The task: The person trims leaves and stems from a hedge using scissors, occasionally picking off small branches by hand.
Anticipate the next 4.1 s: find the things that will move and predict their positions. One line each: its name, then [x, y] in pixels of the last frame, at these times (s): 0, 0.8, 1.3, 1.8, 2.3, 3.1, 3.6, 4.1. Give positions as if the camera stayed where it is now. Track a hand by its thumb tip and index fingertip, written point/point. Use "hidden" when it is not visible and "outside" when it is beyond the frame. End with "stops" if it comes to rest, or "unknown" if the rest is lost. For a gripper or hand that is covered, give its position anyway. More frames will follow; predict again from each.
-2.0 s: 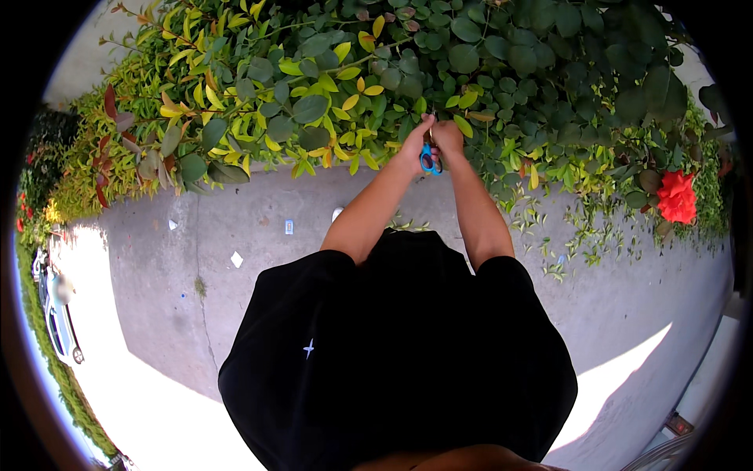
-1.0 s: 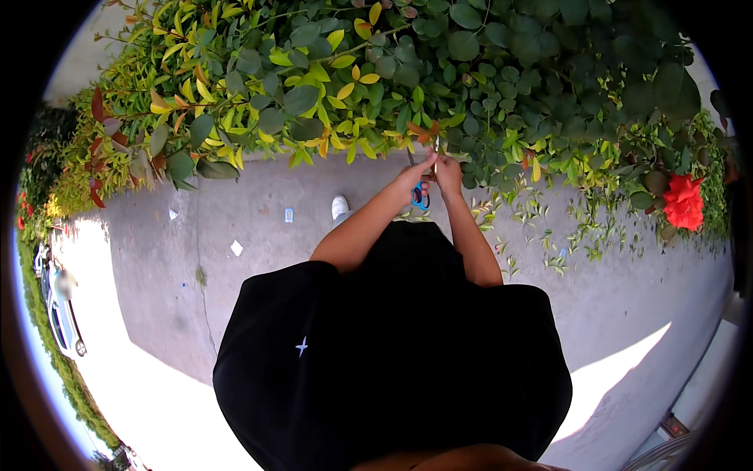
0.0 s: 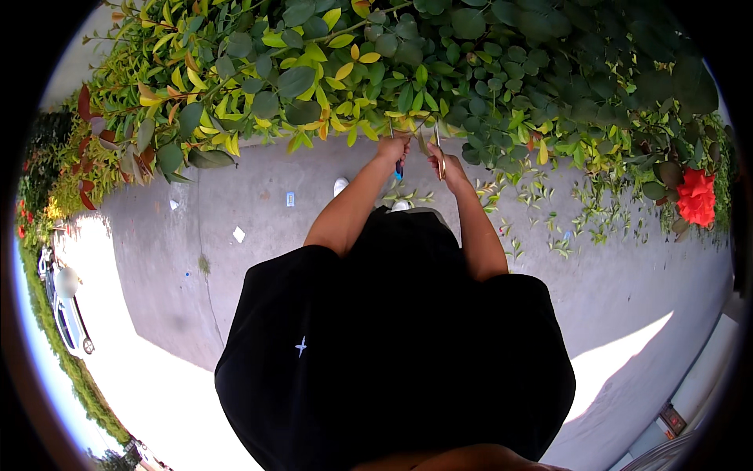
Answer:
blue-handled scissors: [397, 157] [384, 183] [357, 177] [328, 171] [299, 166] [254, 156] [251, 141] [272, 153]
gold-handled metal shears: [440, 155] [422, 179] [410, 201] [382, 184] [338, 161] [308, 115] [348, 119] [392, 129]
left hand: [406, 136]/[407, 142] [407, 170]/[399, 180] [325, 118]/[305, 117] [321, 161]/[318, 165] [302, 138]/[303, 139] [258, 134]/[254, 132] [264, 113]/[261, 123] [283, 133]/[279, 140]
right hand: [428, 145]/[428, 163] [411, 169]/[416, 185] [394, 191]/[405, 206] [373, 199]/[391, 189] [322, 171]/[341, 166] [284, 110]/[305, 105] [352, 76]/[352, 59] [411, 114]/[393, 111]

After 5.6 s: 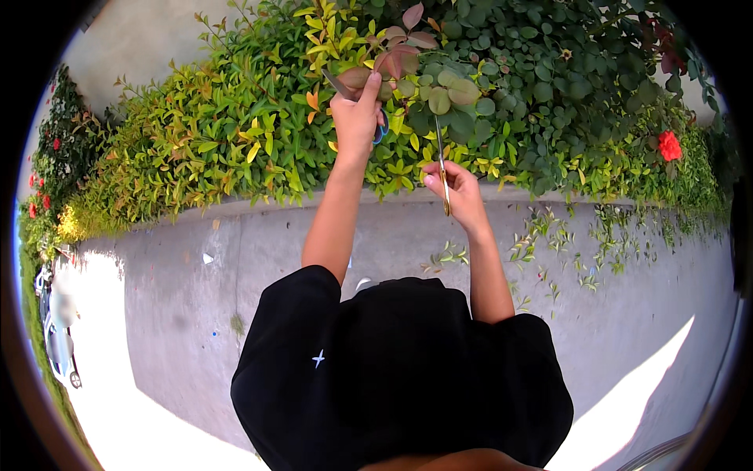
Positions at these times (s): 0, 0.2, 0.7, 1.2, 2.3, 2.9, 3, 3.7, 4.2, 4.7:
blue-handled scissors: [358, 110] [350, 110] [318, 131] [323, 149] [350, 131] [387, 113] [388, 114] [394, 124] [399, 123] [396, 139]
gold-handled metal shears: [442, 172] [423, 165] [377, 182] [379, 198] [366, 149] [401, 135] [404, 134] [404, 131] [407, 133] [404, 148]
left hand: [376, 74]/[381, 76] [363, 77]/[372, 80] [335, 107]/[348, 107] [336, 135]/[337, 135] [356, 133]/[353, 143] [396, 116]/[391, 121] [404, 114]/[396, 119] [410, 118]/[405, 127] [407, 121]/[405, 129] [407, 136]/[404, 144]
right hand: [424, 180]/[426, 173] [404, 172]/[407, 166] [360, 189]/[363, 186] [363, 199]/[363, 199] [379, 156]/[370, 165] [411, 137]/[407, 147] [416, 134]/[412, 144] [422, 133]/[415, 129] [421, 133]/[415, 131] [417, 151]/[412, 144]

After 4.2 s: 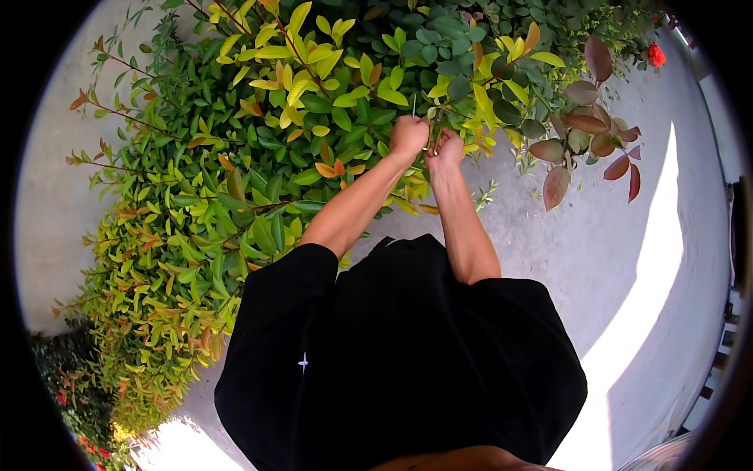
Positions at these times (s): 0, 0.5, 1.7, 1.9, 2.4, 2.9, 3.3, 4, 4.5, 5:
blue-handled scissors: [414, 128] [425, 148] [422, 126] [424, 127] [431, 171] [437, 205] [435, 205] [432, 205] [426, 184] [395, 154]
gold-handled metal shears: [432, 134] [441, 153] [444, 120] [445, 127] [454, 183] [453, 209] [459, 214] [452, 207] [452, 218] [452, 187]
left hand: [424, 122]/[424, 131] [438, 139]/[435, 149] [439, 103]/[434, 114] [444, 107]/[442, 118] [448, 168]/[435, 179] [448, 201]/[438, 209] [458, 208]/[448, 208] [448, 208]/[442, 208] [436, 183]/[417, 161] [408, 147]/[381, 124]
right hand: [446, 128]/[441, 129] [457, 150]/[448, 146] [460, 113]/[461, 119] [462, 119]/[458, 117] [466, 184]/[472, 197] [463, 206]/[464, 216] [457, 215]/[454, 213] [447, 214]/[452, 203] [440, 205]/[441, 216] [444, 174]/[450, 194]

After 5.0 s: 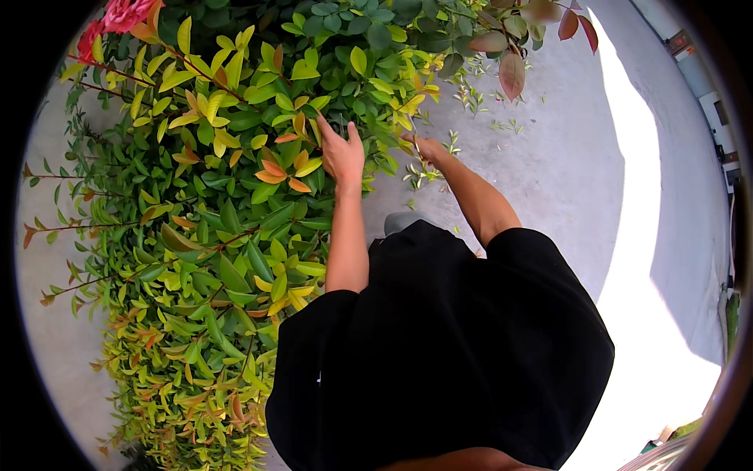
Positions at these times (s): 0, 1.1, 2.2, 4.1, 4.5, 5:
blue-handled scissors: [345, 135] [374, 169] [364, 156] [327, 163] [327, 165] [306, 164]
gold-handled metal shears: [416, 146] [424, 177] [424, 122] [294, 113] [300, 114] [304, 114]
left hand: [354, 122]/[317, 114] [379, 155]/[351, 137] [371, 148]/[344, 135] [301, 120]/[326, 133] [317, 120]/[326, 139] [318, 132]/[312, 139]
right hand: [402, 137]/[417, 154] [410, 172]/[421, 182] [414, 118]/[430, 127] [277, 127]/[306, 138] [285, 129]/[315, 141] [309, 134]/[313, 117]

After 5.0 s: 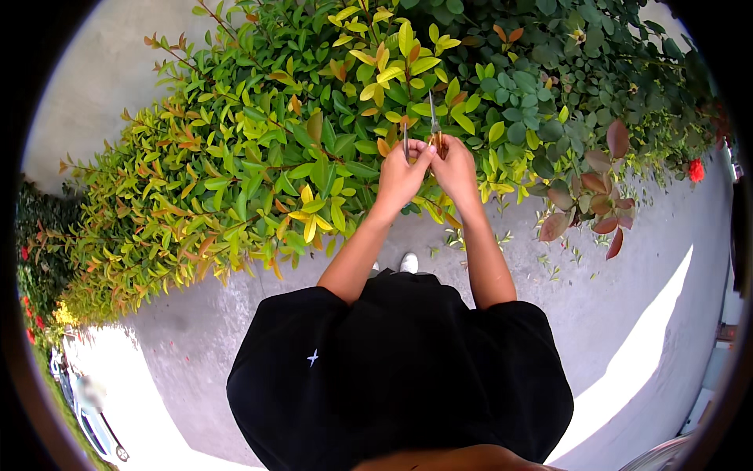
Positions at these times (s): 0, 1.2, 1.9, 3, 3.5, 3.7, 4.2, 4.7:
blue-handled scissors: [406, 159] [420, 149] [413, 123] [428, 124] [438, 153] [429, 190] [358, 247] [341, 205]
gold-handled metal shears: [435, 131] [453, 142] [452, 119] [446, 107] [455, 133] [447, 162] [390, 220] [358, 173]
left hand: [432, 150]/[424, 149] [437, 137]/[435, 147] [436, 110]/[430, 121] [435, 102]/[436, 114] [443, 126]/[446, 142] [433, 158]/[441, 175] [371, 220]/[374, 236] [345, 174]/[345, 180]
right hand: [426, 145]/[437, 137] [470, 133]/[480, 151] [470, 110]/[483, 124] [458, 97]/[457, 105] [470, 126]/[469, 141] [464, 154]/[471, 175] [405, 198]/[423, 211] [364, 160]/[382, 164]

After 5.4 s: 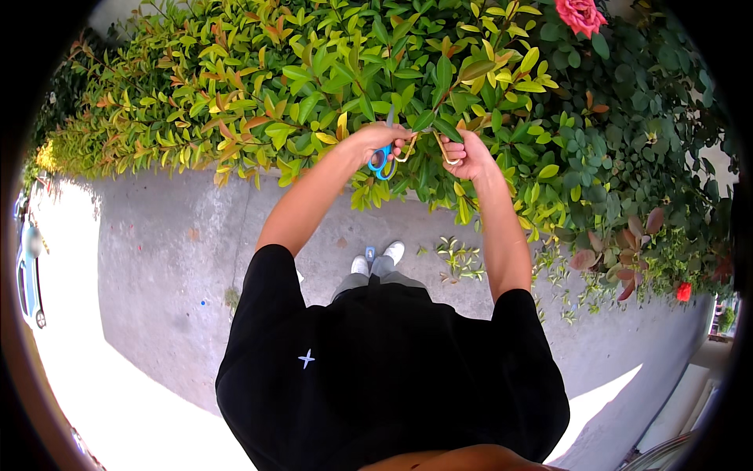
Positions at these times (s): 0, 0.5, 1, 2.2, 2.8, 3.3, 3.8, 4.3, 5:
blue-handled scissors: [384, 151] [402, 158] [411, 174] [363, 186] [404, 222] [423, 173] [436, 175] [391, 233] [437, 225]
gold-handled metal shears: [427, 138] [425, 138] [431, 150] [372, 158] [441, 219] [456, 163] [456, 162] [424, 226] [459, 219]
left hand: [415, 131]/[404, 137] [417, 129]/[410, 140] [426, 141]/[424, 156] [365, 152]/[362, 168] [435, 205]/[420, 214] [448, 152]/[439, 158] [451, 154]/[452, 163] [416, 217]/[407, 228] [457, 209]/[452, 219]
right hand: [444, 133]/[450, 142] [438, 131]/[443, 141] [443, 146]/[437, 154] [384, 149]/[377, 156] [460, 215]/[465, 232] [470, 162]/[475, 174] [465, 158]/[466, 166] [439, 225]/[442, 240] [469, 215]/[463, 221]

